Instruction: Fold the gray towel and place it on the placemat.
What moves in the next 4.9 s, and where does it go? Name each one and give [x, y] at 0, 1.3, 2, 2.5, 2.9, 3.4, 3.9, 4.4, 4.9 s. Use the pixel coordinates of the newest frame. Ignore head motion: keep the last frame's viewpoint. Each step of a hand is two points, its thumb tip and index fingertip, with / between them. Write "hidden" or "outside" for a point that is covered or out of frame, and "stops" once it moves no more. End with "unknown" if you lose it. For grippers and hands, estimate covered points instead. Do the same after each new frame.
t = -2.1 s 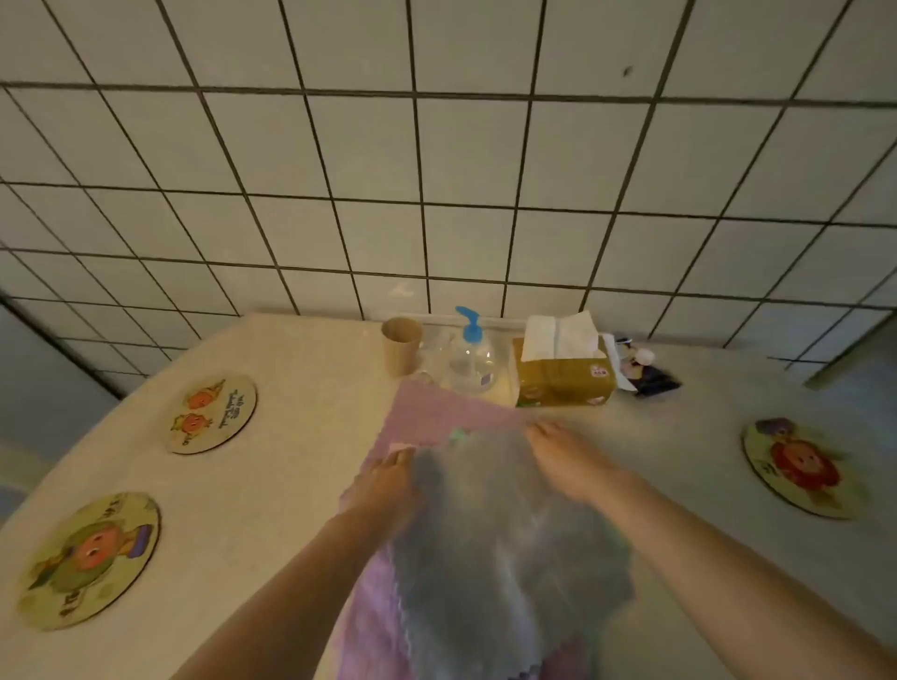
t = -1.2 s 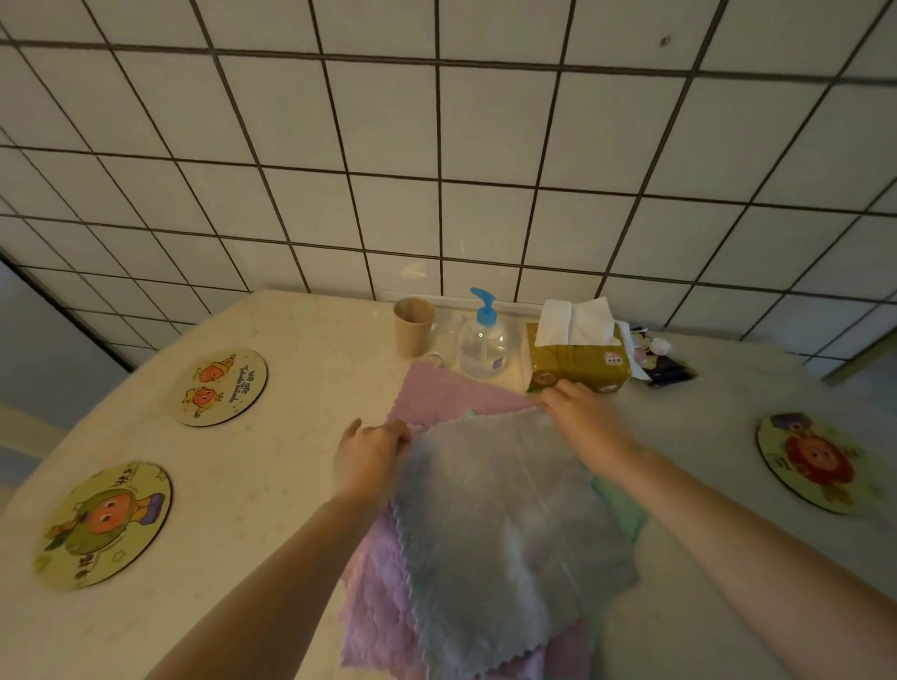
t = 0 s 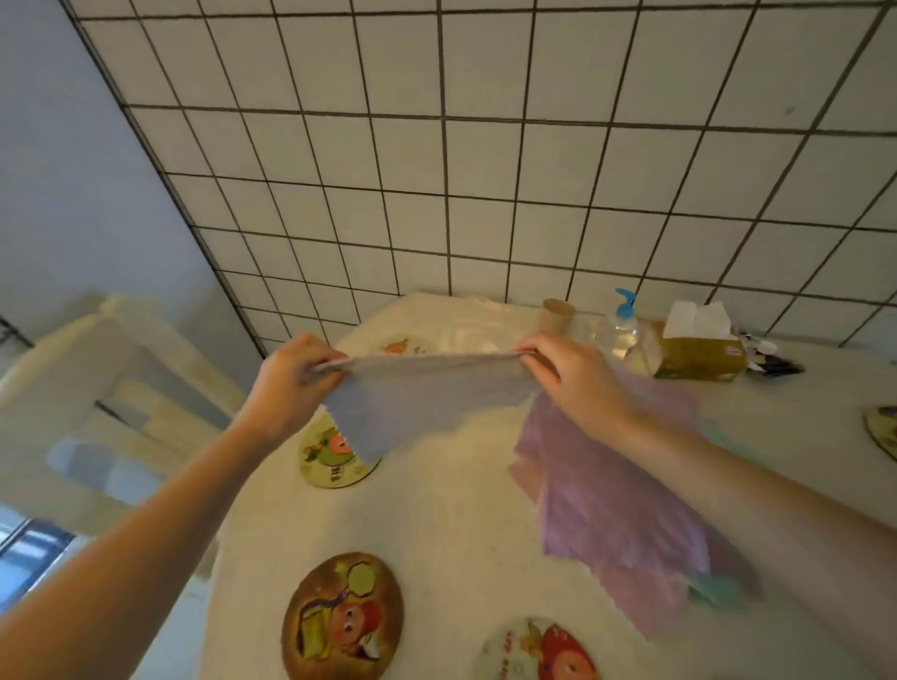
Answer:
gray towel with purple back: [428, 395] [360, 550] [368, 538] [354, 537] [362, 551] [360, 551] [369, 550] [362, 630] [316, 569]
left hand: [343, 373]/[349, 369] [302, 529]/[296, 540] [309, 511]/[297, 528] [285, 519]/[285, 512] [359, 659]/[375, 597] [342, 623]/[342, 600] [416, 632]/[416, 574] outside/[378, 670] [314, 599]/[323, 608]
right hand: [524, 357]/[515, 352] [458, 515]/[460, 514] [459, 502]/[467, 510] [460, 519]/[460, 504] [463, 659]/[417, 598] [463, 613]/[440, 583] [421, 635]/[412, 636] [474, 619]/[403, 617] [374, 568]/[375, 575]

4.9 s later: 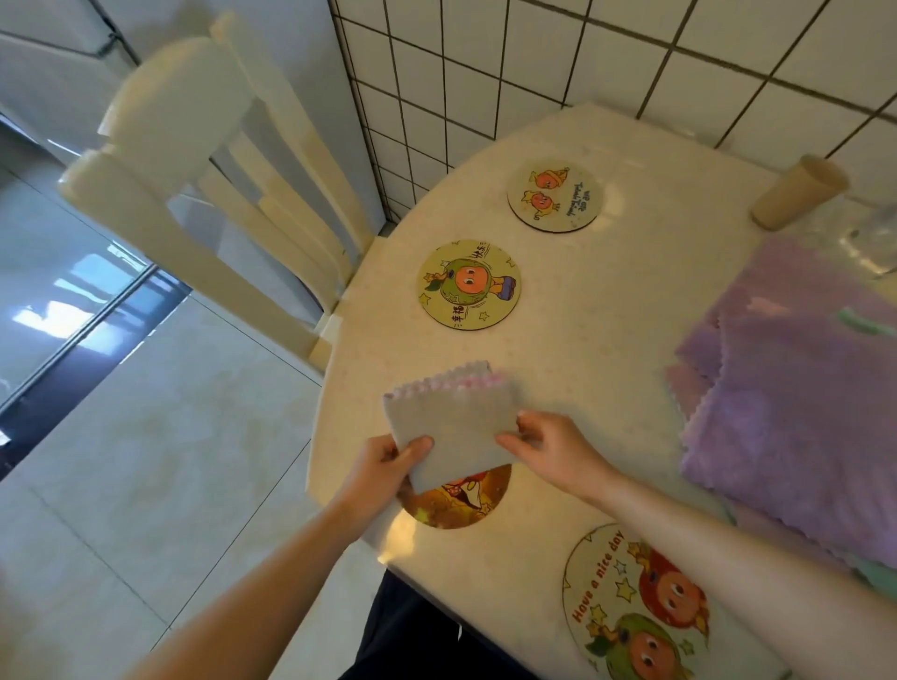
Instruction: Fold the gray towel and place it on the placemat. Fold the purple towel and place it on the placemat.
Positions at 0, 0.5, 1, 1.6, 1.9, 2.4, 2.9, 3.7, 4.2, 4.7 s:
gray towel with purple back: [453, 428] [456, 425] [457, 425] [470, 396] [502, 305] [560, 179] [558, 193] stops
purple towel with gray back: [806, 428] [806, 428] [806, 428] [806, 428] [806, 428] [806, 428] [806, 428] [806, 428] [776, 419] [779, 396]
left hand: [429, 442]/[434, 450] [414, 423]/[415, 450] [423, 437]/[412, 450] [447, 400]/[456, 386] [470, 295]/[461, 285] [529, 149]/[529, 143] [518, 163]/[514, 156] [656, 352]/[670, 340] [718, 519]/[747, 488] [758, 441]/[766, 442]
right hand: [498, 435]/[501, 445] [493, 413]/[506, 434] [493, 396]/[510, 396] [494, 375]/[497, 380] [548, 296]/[543, 285] [598, 189]/[602, 192] [599, 212]/[609, 207] [753, 402]/[756, 395] [816, 563]/[836, 544] [844, 551]/[861, 506]

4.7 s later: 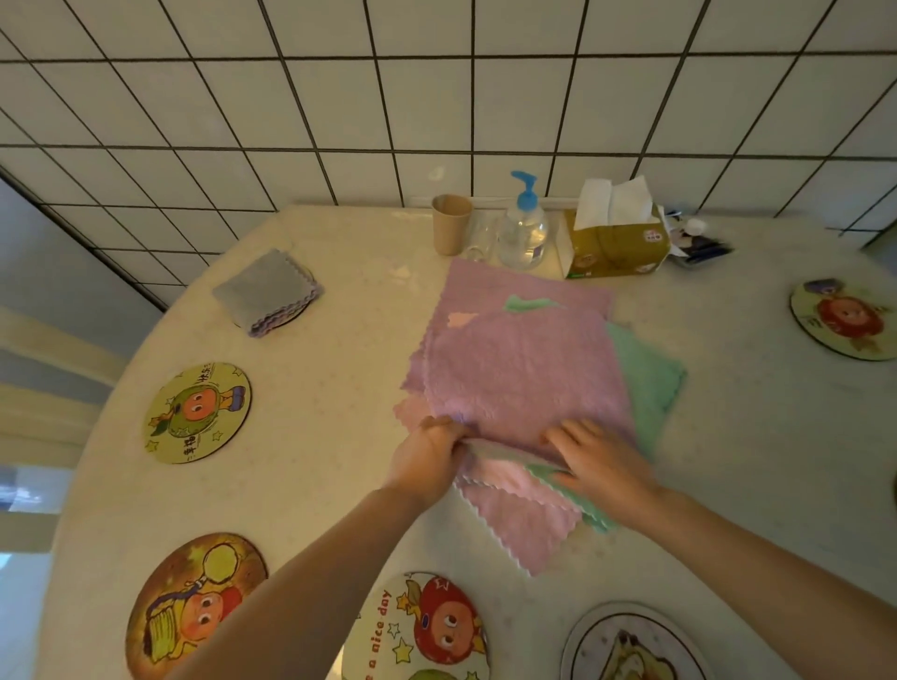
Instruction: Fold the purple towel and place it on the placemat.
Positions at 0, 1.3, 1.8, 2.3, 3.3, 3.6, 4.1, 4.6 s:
purple towel with gray back: [527, 379] [327, 507] [330, 558] [343, 549] [345, 526] [343, 516] [340, 508] [330, 507]
left hand: [460, 442]/[474, 439] [125, 672]/[138, 672] [135, 660]/outside [187, 526]/[184, 543] [189, 494]/[177, 499] [214, 554]/[222, 513] [183, 650]/[192, 574] [294, 633]/[291, 567]
right hand: [566, 502]/[556, 457] [356, 630]/[335, 609] [364, 628]/[375, 631] [388, 506]/[384, 522] [392, 480]/[399, 487] [354, 513]/[355, 481] [408, 620]/[346, 579] [398, 614]/[357, 593]

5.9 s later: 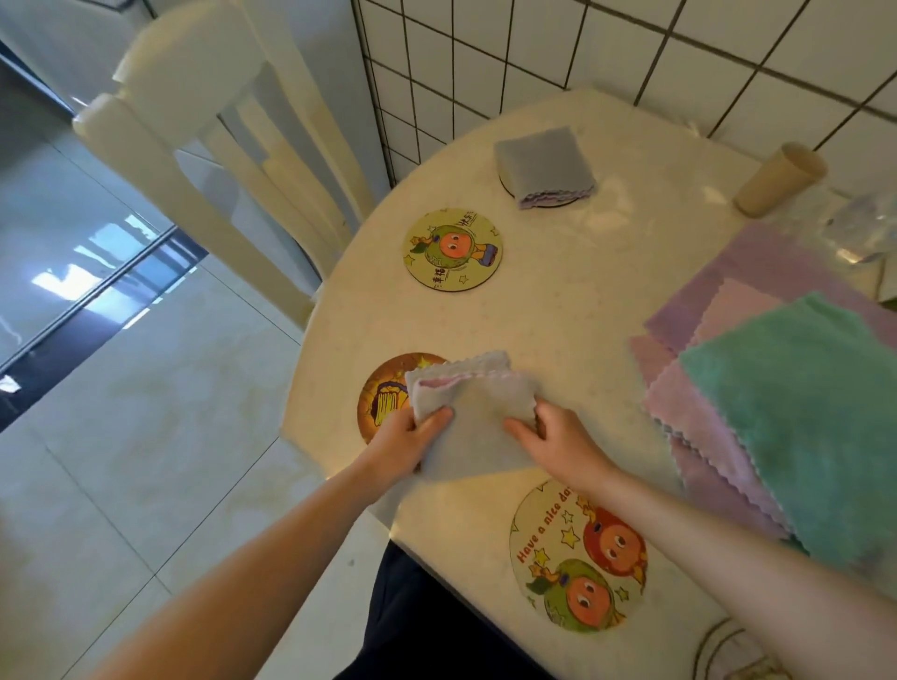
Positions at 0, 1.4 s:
left hand: [452, 408]/[454, 422] [432, 424]/[413, 388]
right hand: [506, 420]/[507, 424] [501, 390]/[521, 378]

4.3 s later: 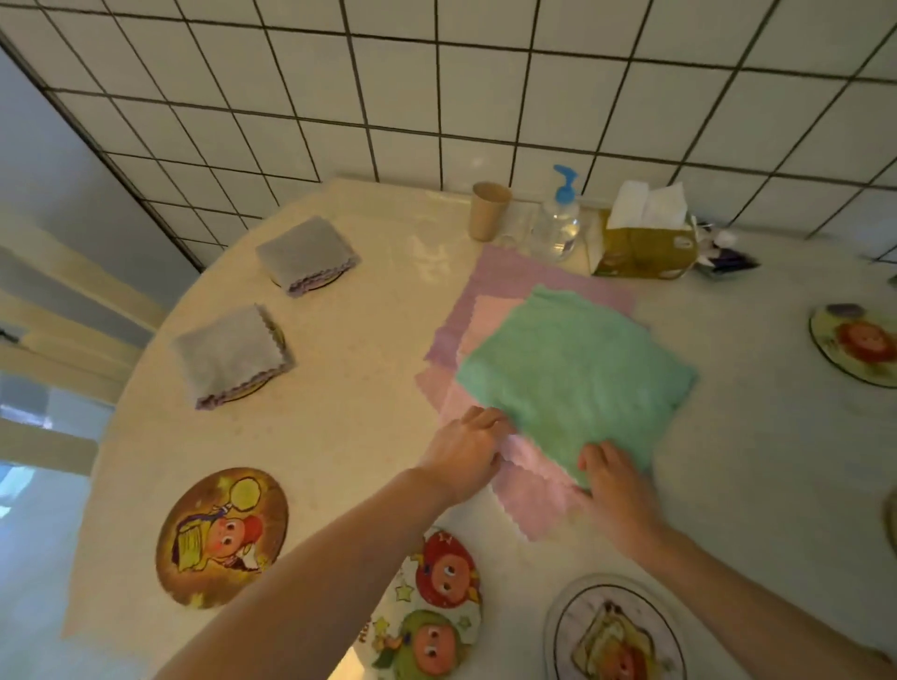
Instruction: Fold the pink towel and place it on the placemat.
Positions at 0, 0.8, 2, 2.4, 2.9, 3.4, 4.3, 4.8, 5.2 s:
green towel with pink back: [575, 379] [542, 312] [309, 565] [333, 519] [341, 503] [340, 504] [334, 511] [332, 511] [306, 588]
left hand: [496, 452]/[511, 426] [467, 329]/[478, 318] [192, 639]/[195, 631] [226, 488]/[230, 486] [244, 460]/[246, 465] [243, 457]/[246, 461] [244, 613]/[247, 549] [304, 606]/[314, 543] [346, 668]/[383, 623]
right hand: [575, 530]/[591, 493] [616, 331]/[610, 325] [427, 629]/[429, 623] [436, 476]/[438, 469] [441, 449]/[447, 457] [443, 442]/[446, 451] [459, 631]/[420, 563] [451, 579]/[425, 553] [354, 678]/[354, 674]

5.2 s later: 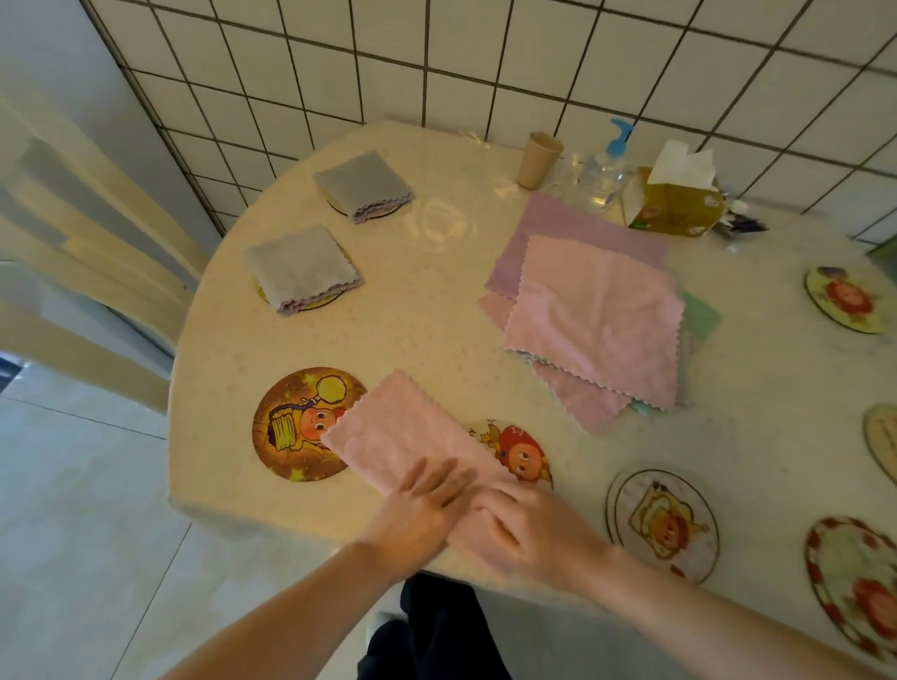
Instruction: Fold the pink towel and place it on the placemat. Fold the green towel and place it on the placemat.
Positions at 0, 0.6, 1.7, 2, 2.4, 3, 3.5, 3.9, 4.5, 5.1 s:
green towel with pink back: [421, 451] [428, 491] [386, 434] [392, 436] [392, 435] [390, 418] [303, 406] [300, 413] [327, 410] [327, 410]
left hand: [446, 527]/[473, 494] [398, 565]/[428, 519] [345, 449]/[367, 453] [347, 448]/[359, 456] [341, 462]/[340, 481] [370, 427]/[367, 412] [269, 416]/[256, 404] [260, 415]/[235, 375] [485, 384]/[494, 370] [601, 403]/[607, 368]
right hand: [484, 509]/[475, 513] [520, 506]/[464, 500] [442, 414]/[430, 423] [429, 402]/[436, 414] [424, 401]/[437, 406] [409, 406]/[414, 402] [335, 377]/[343, 362] [344, 381]/[357, 371] [581, 385]/[581, 372] [667, 401]/[662, 394]

